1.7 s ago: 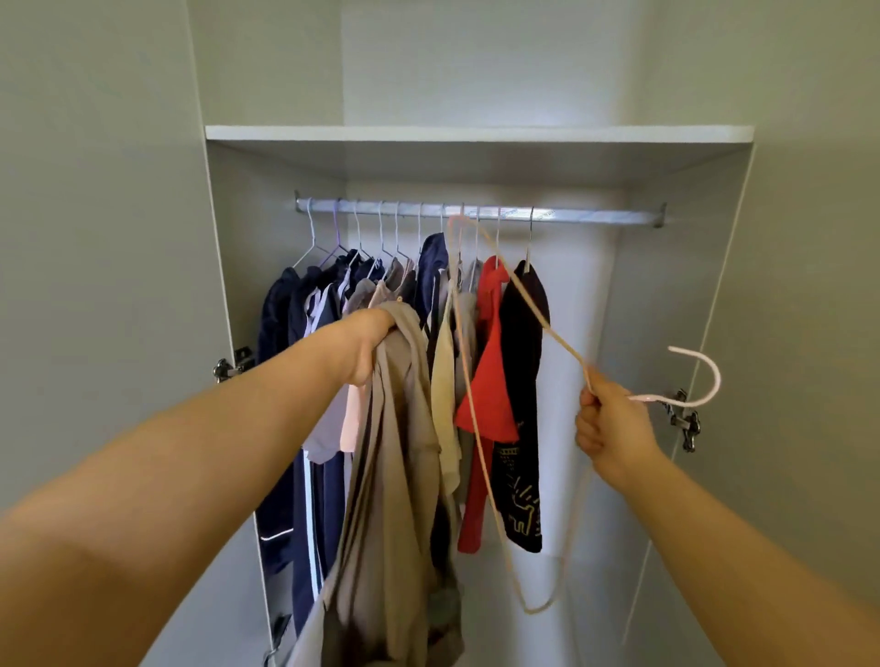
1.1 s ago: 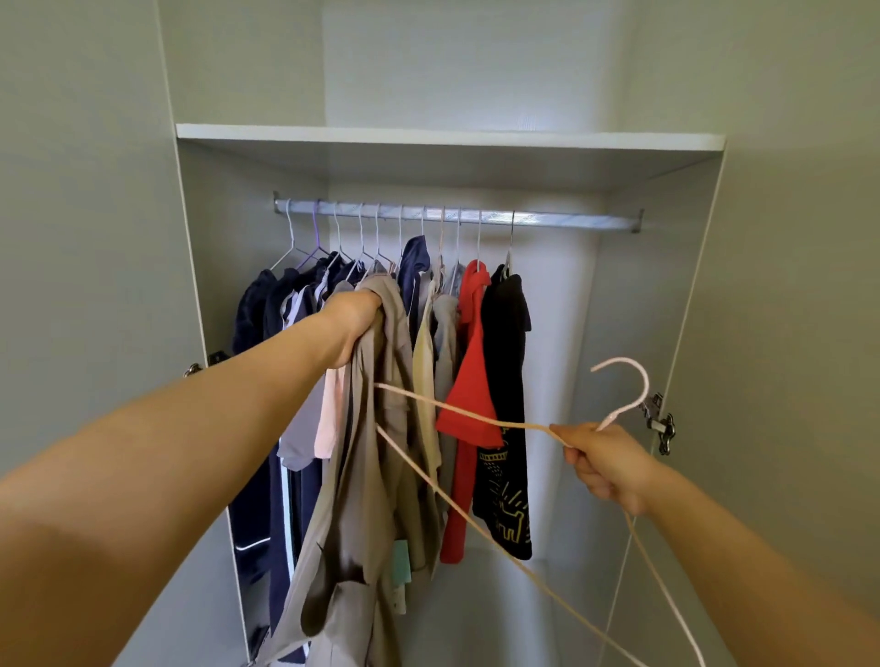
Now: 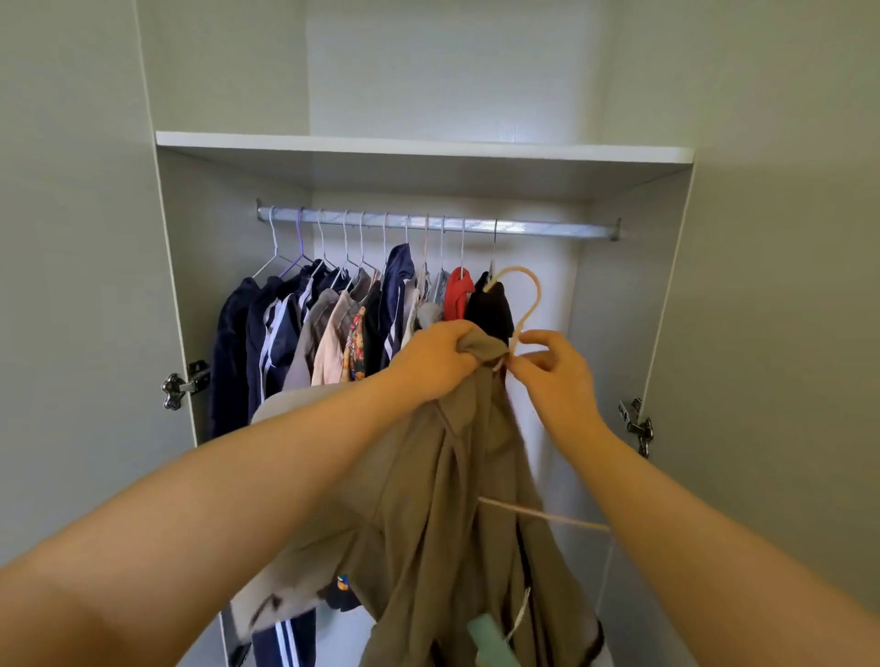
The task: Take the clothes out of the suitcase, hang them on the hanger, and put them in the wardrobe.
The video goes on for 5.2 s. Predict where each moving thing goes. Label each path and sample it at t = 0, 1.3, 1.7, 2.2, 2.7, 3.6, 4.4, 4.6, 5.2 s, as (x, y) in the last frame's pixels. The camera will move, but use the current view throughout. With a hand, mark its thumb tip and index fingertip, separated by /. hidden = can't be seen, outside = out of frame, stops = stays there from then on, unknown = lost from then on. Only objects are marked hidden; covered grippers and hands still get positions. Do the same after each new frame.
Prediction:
beige jacket: (447, 516) (286, 524) (315, 535) (376, 531) (343, 500) (373, 529) (410, 523) (426, 525) (446, 519)
pink wire hanger: (502, 433) (307, 394) (359, 445) (400, 452) (381, 388) (371, 431) (400, 402) (425, 397) (451, 391)
left hand: (473, 352)/(485, 344) (255, 330)/(250, 337) (350, 393)/(370, 382) (393, 384)/(412, 384) (351, 318)/(366, 320) (341, 353)/(318, 363) (317, 320)/(318, 314) (412, 385)/(413, 372) (411, 358)/(396, 373)
right hand: (507, 355)/(513, 344) (414, 373)/(400, 387) (371, 335)/(353, 346) (395, 341)/(393, 353) (471, 426)/(462, 424) (492, 366)/(477, 367) (443, 384)/(447, 395) (463, 377)/(465, 390) (528, 342)/(513, 342)

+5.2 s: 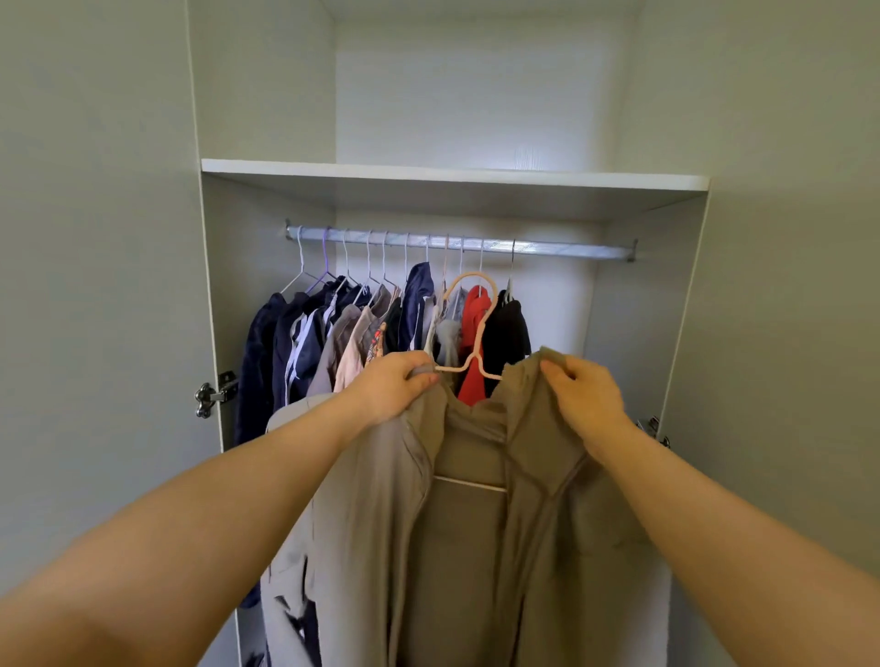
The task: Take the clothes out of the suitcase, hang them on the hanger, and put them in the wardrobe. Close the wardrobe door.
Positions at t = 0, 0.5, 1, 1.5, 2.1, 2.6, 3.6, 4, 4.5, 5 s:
beige jacket: (467, 529) (459, 531) (501, 565) (638, 612) (615, 486) (583, 378) (558, 402) (546, 407) stops
pink wire hanger: (473, 406) (470, 408) (518, 458) (625, 442) (631, 336) (584, 272) (559, 284) stops
white wardrobe door: (103, 303) (103, 303) (103, 303) (103, 303) (103, 303) (103, 303) (103, 303) (103, 303) (103, 303) outside
left hand: (434, 373)/(422, 387) (436, 387)/(426, 394) (485, 407)/(487, 415) (517, 418)/(520, 422) (527, 346)/(533, 350) (529, 299)/(526, 296) (509, 312)/(503, 295) (438, 358)/(437, 350) (188, 375)/(201, 363) outside
right hand: (547, 360)/(532, 360) (502, 374)/(503, 403) (554, 437)/(552, 465) (647, 476)/(625, 482) (633, 358)/(617, 355) (576, 284)/(568, 286) (550, 315)/(565, 307) (492, 371)/(499, 368) (304, 389)/(308, 397) (6, 415)/(6, 412)

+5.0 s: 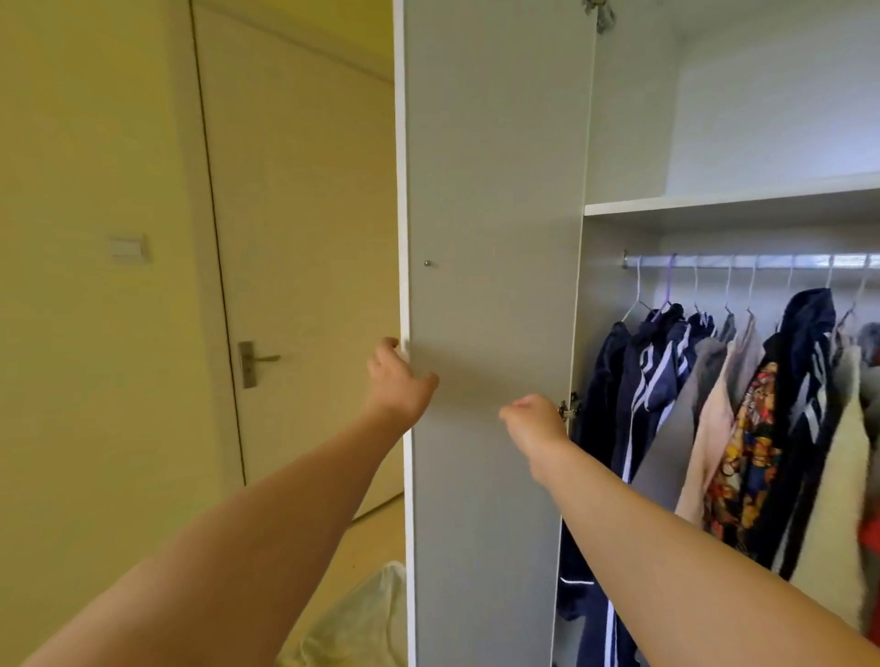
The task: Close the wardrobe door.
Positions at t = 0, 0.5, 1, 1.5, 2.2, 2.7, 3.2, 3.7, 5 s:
white wardrobe door: (492, 316) (548, 320) (712, 295) (713, 301) (703, 292) stops
left hand: (429, 370)/(394, 336) (509, 421)/(525, 398) (875, 466)/(867, 377) (866, 461)/(879, 380) outside outside unknown
right hand: (504, 412)/(505, 410) (579, 444)/(573, 449) outside outside outside outside unknown

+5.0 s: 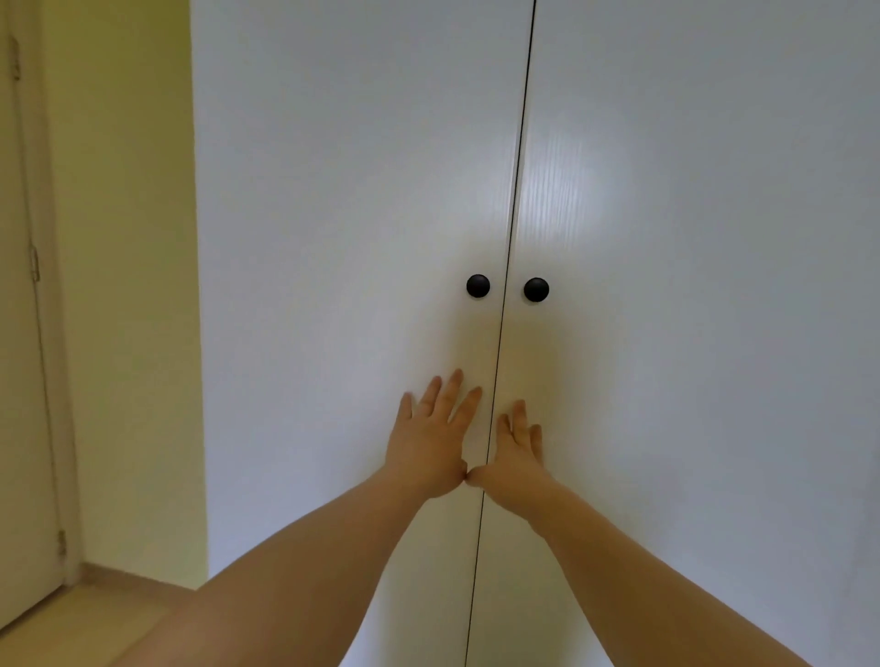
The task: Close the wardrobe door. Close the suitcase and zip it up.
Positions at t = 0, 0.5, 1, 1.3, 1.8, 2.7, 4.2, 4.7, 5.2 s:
white wardrobe door: (687, 330) (635, 355) (635, 355) hidden hidden hidden hidden hidden hidden
left hand: (467, 453)/(475, 376) (425, 456)/(436, 398) outside outside outside unknown
right hand: (464, 463)/(505, 406) (437, 475)/(434, 459) outside outside outside outside unknown

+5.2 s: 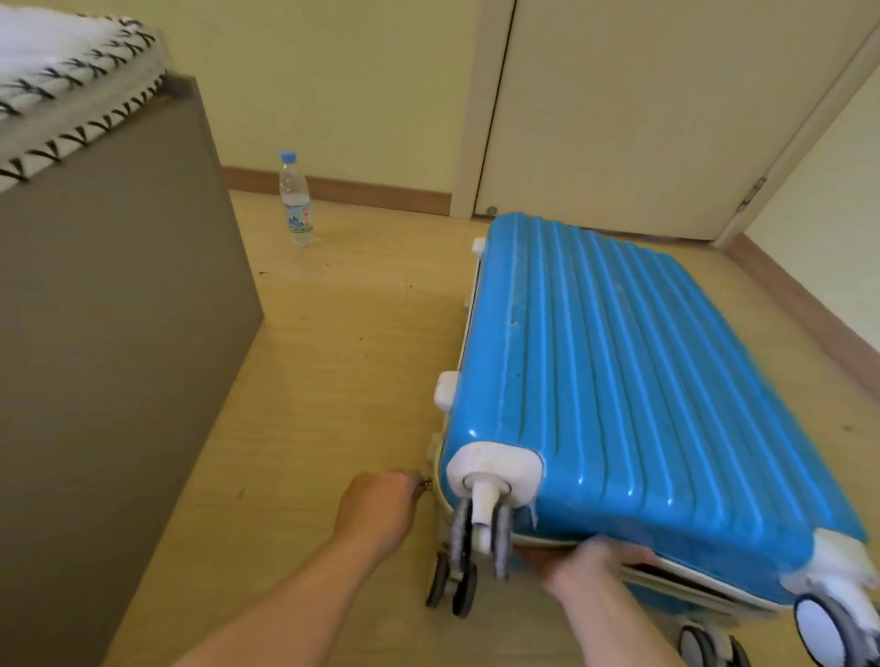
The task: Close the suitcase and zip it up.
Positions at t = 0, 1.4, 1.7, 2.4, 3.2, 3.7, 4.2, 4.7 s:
blue hard-shell suitcase: (619, 399) (396, 340) (373, 341) (357, 335) (359, 352) (352, 350) (366, 371) (376, 383)
right hand: (628, 527)/(563, 484) (302, 516)/(286, 526) (301, 524)/(300, 529) (454, 528)/(447, 529) (496, 532)/(502, 539) (482, 538)/(487, 553) (506, 527)/(501, 528) (494, 523)/(497, 541)

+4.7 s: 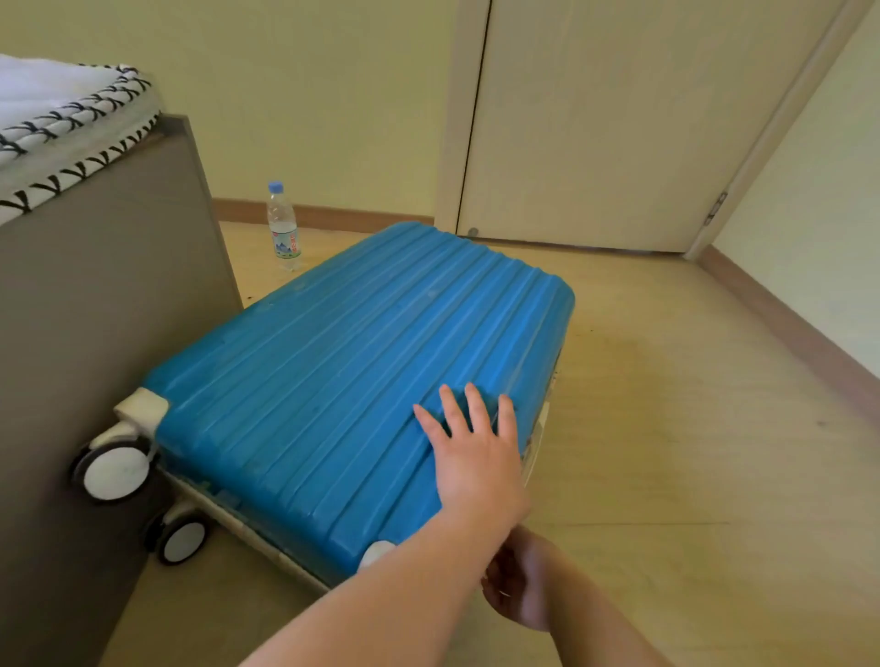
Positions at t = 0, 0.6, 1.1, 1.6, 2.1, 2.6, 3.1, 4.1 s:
blue hard-shell suitcase: (374, 399) (415, 398) (458, 382) (454, 377) (444, 380) (435, 380) (432, 385) (458, 447)
left hand: (523, 468)/(502, 379) (515, 487)/(545, 438) (430, 480)/(457, 376) (432, 522)/(432, 419) (473, 490)/(495, 386) (470, 523)/(471, 418) (452, 519)/(461, 412) (577, 632)/(572, 499)
right hand: (492, 526)/(495, 541) (515, 527)/(517, 530) (369, 538)/(366, 546) (476, 523)/(480, 518) (527, 533)/(524, 539) (546, 527)/(536, 534) (581, 532)/(568, 545) (726, 574)/(700, 574)

